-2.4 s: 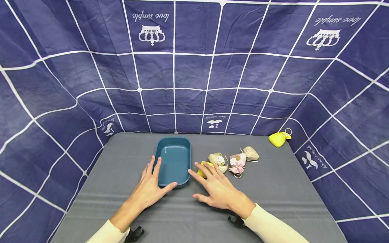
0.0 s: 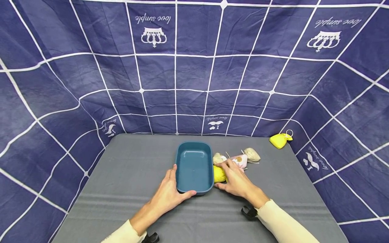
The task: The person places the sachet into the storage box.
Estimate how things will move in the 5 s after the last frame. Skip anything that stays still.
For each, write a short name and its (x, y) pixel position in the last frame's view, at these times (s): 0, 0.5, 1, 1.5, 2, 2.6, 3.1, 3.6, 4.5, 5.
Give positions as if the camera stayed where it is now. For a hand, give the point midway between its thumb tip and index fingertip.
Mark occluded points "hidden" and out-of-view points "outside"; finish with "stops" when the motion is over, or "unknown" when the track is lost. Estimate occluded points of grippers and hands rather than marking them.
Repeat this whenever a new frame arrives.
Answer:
yellow sachet: (219, 174) (220, 176) (221, 176) (224, 173) (221, 161) (203, 152) (193, 149) (189, 149) (185, 153) (186, 153)
right hand: (214, 177) (215, 179) (216, 179) (219, 174) (217, 163) (198, 153) (189, 150) (184, 150) (183, 150) (192, 150)

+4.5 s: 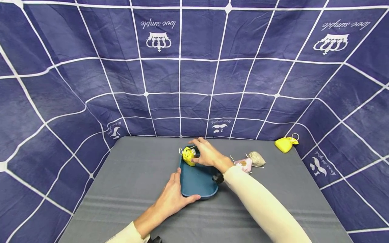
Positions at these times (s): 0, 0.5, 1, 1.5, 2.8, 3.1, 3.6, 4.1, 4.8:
right hand: (187, 153) (196, 154) (210, 159) (219, 161) (220, 165) (220, 165) (220, 165) (222, 162) (223, 156)

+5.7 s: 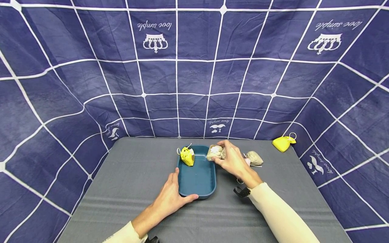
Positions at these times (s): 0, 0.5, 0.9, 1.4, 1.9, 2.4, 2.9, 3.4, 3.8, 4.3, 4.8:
beige sachet: (216, 153) (210, 151) (206, 152) (201, 151) (200, 151) (200, 158) stops
right hand: (214, 152) (207, 152) (203, 150) (197, 149) (196, 149) (196, 151) (200, 151) (214, 151) (225, 157) (234, 166) (237, 171)

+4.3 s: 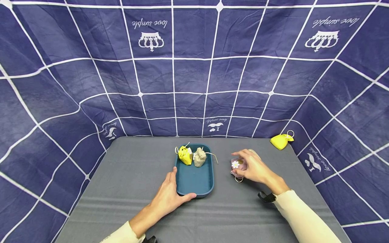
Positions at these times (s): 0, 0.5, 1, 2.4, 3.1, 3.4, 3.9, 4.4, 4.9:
pink floral sachet: (238, 166) (238, 168) (238, 173) (238, 171) (231, 169) (227, 165) (217, 161) (204, 158) (192, 158)
right hand: (232, 164) (235, 170) (236, 176) (236, 175) (228, 168) (224, 167) (213, 162) (199, 159) (187, 158)

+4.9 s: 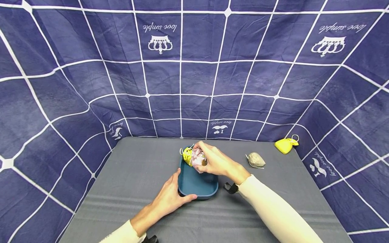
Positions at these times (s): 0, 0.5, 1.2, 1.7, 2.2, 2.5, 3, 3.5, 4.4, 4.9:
pink floral sachet: (198, 158) (192, 159) (190, 162) (189, 163) (188, 172) stops
right hand: (193, 159) (187, 160) (184, 164) (183, 165) (183, 166) (185, 165) (194, 162) (209, 158) (240, 157) (245, 161)

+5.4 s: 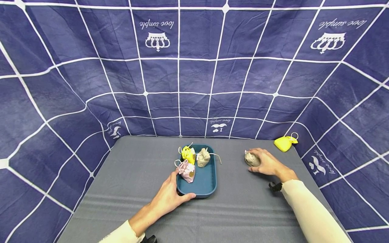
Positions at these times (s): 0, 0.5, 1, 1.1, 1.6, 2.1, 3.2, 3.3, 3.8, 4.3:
beige sachet: (252, 159) (251, 160) (251, 161) (251, 161) (251, 161) (249, 161) (241, 159) (240, 159) (235, 159) (228, 159)
right hand: (248, 162) (247, 159) (247, 160) (248, 161) (248, 162) (245, 160) (237, 157) (236, 157) (231, 158) (223, 160)

